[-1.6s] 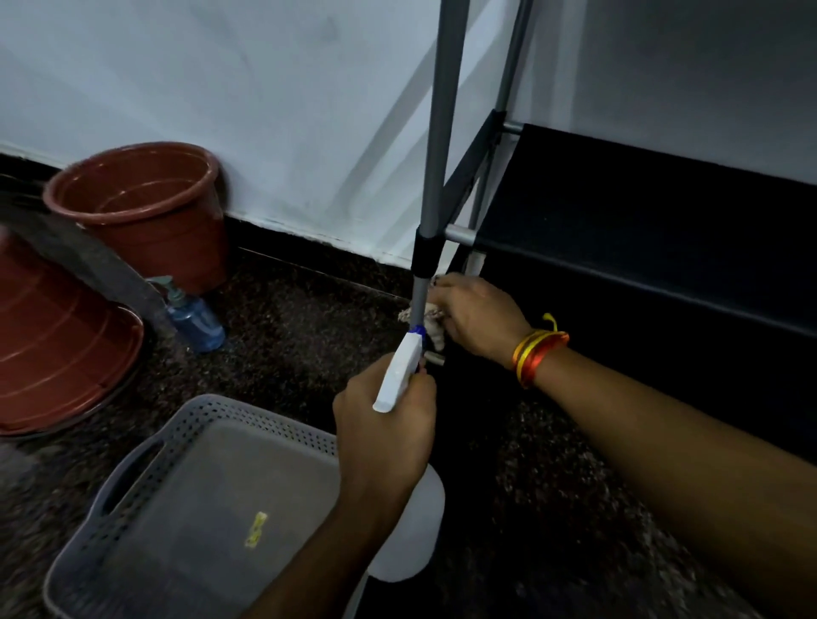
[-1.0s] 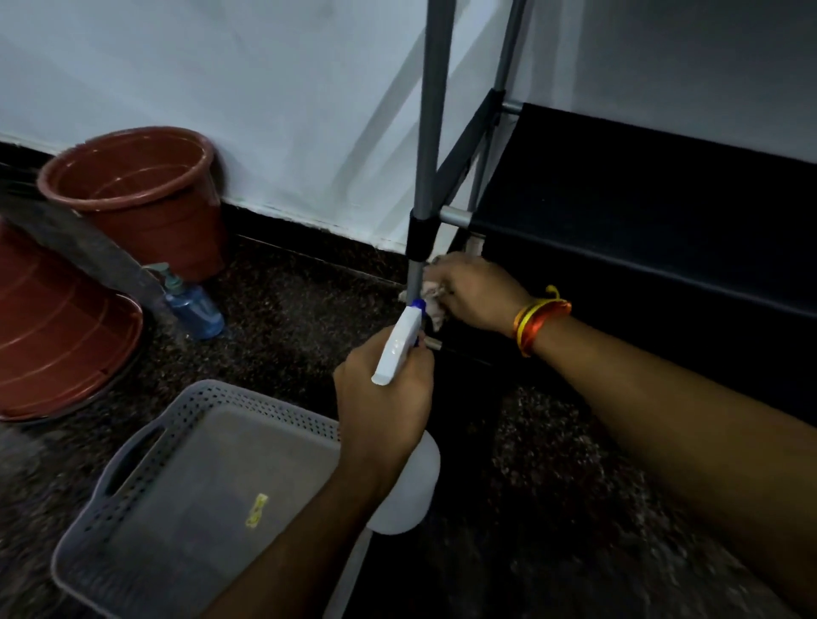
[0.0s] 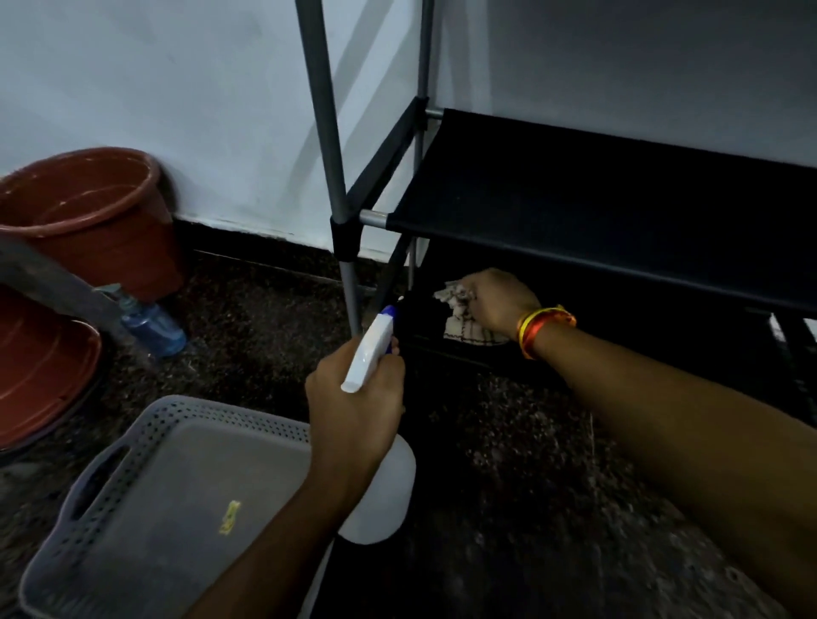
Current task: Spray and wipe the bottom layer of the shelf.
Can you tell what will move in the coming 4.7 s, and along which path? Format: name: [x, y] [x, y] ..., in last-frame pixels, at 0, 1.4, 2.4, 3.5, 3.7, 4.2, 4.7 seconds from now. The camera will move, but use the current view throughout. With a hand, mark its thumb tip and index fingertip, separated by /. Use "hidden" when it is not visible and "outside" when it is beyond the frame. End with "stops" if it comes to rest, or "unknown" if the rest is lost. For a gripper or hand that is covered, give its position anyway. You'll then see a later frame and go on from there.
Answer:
white spray bottle with blue nozzle: [377, 437] [423, 394] [419, 383] [384, 382] [401, 382] [515, 436] [557, 443]
beige checked cloth: [463, 314] [455, 273] [455, 270] [428, 292] [481, 319] [666, 364] [746, 382]
left hand: [384, 352]/[389, 375] [440, 313]/[443, 328] [443, 300]/[458, 309] [411, 298]/[426, 314] [425, 295]/[438, 307] [545, 347]/[559, 360] [589, 360]/[610, 373]
right hand: [473, 301]/[459, 295] [457, 283]/[456, 257] [445, 278]/[444, 267] [424, 303]/[423, 297] [476, 325]/[471, 312] [654, 364]/[664, 358] [742, 384]/[757, 388]

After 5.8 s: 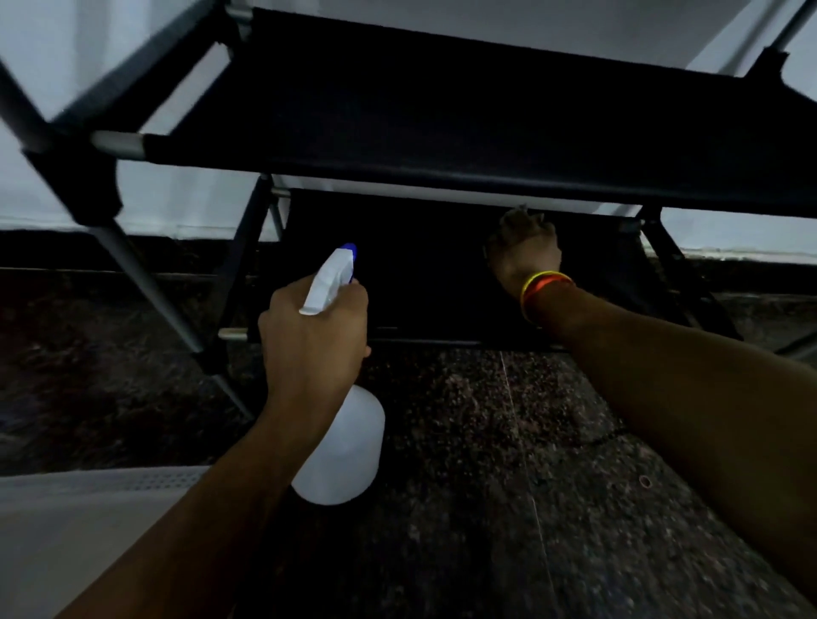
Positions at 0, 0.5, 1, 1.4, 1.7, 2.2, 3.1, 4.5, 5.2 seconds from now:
white spray bottle with blue nozzle: [338, 393] [257, 393] [273, 406] [328, 446] [412, 435] [553, 454] [578, 468] [265, 500] [53, 524]
beige checked cloth: [511, 230] [343, 221] [380, 263] [615, 305] [699, 322] [717, 428] [702, 402] [543, 372] [225, 389]
left hand: [350, 284]/[364, 254] [260, 285]/[271, 299] [294, 291]/[292, 304] [361, 321]/[365, 344] [447, 318]/[461, 333] [579, 362]/[628, 370] [597, 400]/[619, 401] [280, 399]/[310, 383] [41, 426]/[69, 411]
right hand: [498, 230]/[505, 223] [332, 238]/[344, 231] [388, 271]/[385, 247] [615, 298]/[615, 283] [674, 342]/[687, 312] [705, 445]/[730, 421] [714, 400]/[730, 387] [569, 362]/[579, 368] [190, 392]/[240, 353]

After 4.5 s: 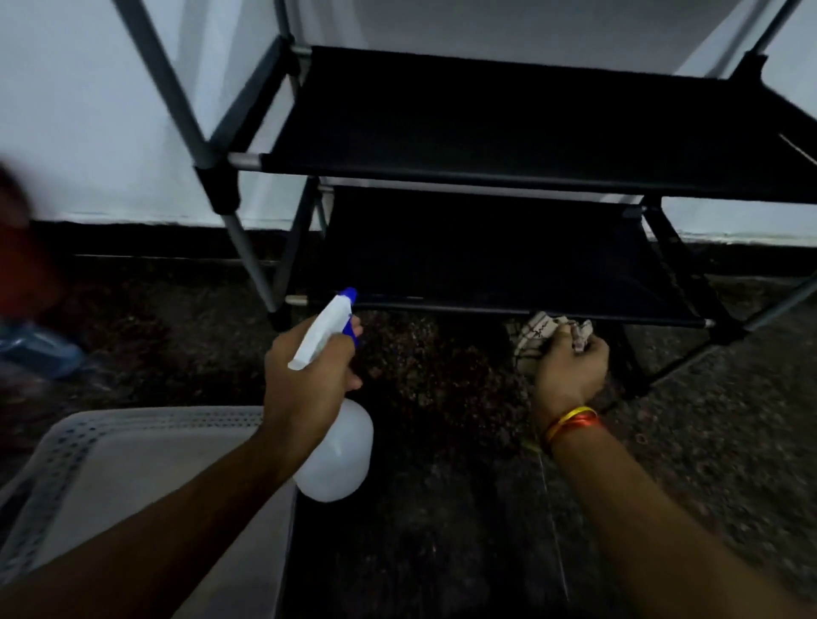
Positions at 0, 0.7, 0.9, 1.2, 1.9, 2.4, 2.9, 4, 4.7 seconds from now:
white spray bottle with blue nozzle: [332, 406] [51, 432] [28, 425] [66, 419] [112, 436] [116, 429] [221, 384] [806, 402] hidden
beige checked cloth: [546, 337] [249, 350] [254, 363] [257, 354] [257, 355] [257, 360] [380, 295] [770, 308] [614, 336]
left hand: [340, 339]/[362, 326] [183, 352]/[203, 341] [176, 353]/[193, 341] [195, 359]/[209, 349] [219, 375]/[228, 383] [229, 361]/[239, 374] [272, 312]/[295, 295] [559, 311]/[592, 294] [401, 274]/[441, 241]
right hand: [568, 327]/[578, 334] [266, 343]/[300, 317] [285, 358]/[307, 333] [287, 348]/[303, 331] [288, 352]/[309, 329] [297, 354]/[309, 343] [391, 302]/[397, 277] [708, 326]/[708, 317] [545, 313]/[538, 289]

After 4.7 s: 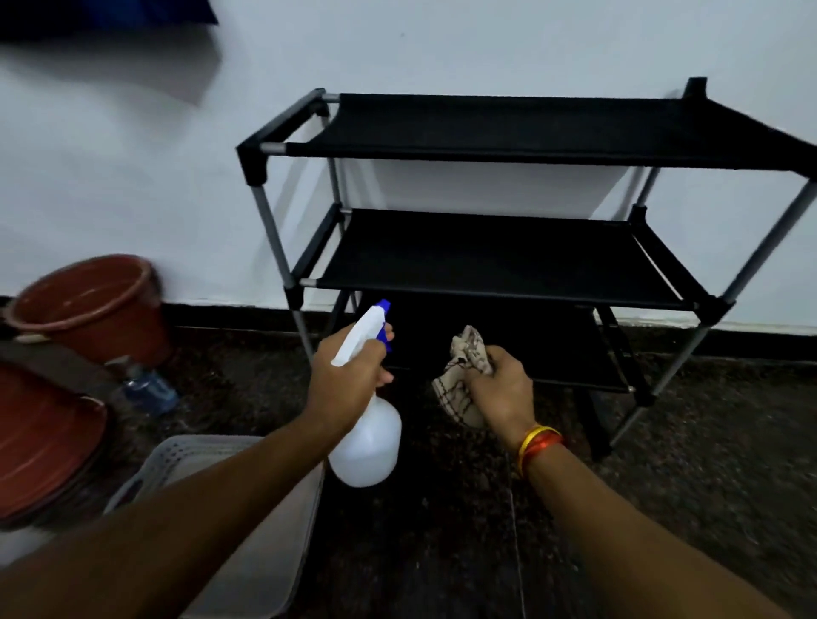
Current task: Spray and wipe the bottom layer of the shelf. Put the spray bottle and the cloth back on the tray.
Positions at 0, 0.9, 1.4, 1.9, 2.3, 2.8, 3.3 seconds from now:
white spray bottle with blue nozzle: [364, 408] [64, 467] [64, 488] [109, 491] [103, 497] [109, 491] [109, 491]
beige checked cloth: [462, 374] [172, 436] [163, 491] [191, 494] [192, 499] [164, 491] [164, 491]
grey perforated plastic tray: [223, 526] [223, 526] [223, 526] [223, 526] [223, 526] [223, 526] [229, 493]
left hand: [373, 344]/[391, 329] [131, 402]/[123, 377] [120, 452]/[111, 442] [148, 466]/[143, 457] [162, 480]/[155, 467] [143, 599]/[126, 567] [160, 562]/[157, 572]
right hand: [466, 369]/[466, 356] [226, 424]/[235, 420] [236, 492]/[237, 486] [248, 529]/[268, 489] [254, 553]/[261, 498] outside [230, 599]/[248, 595]

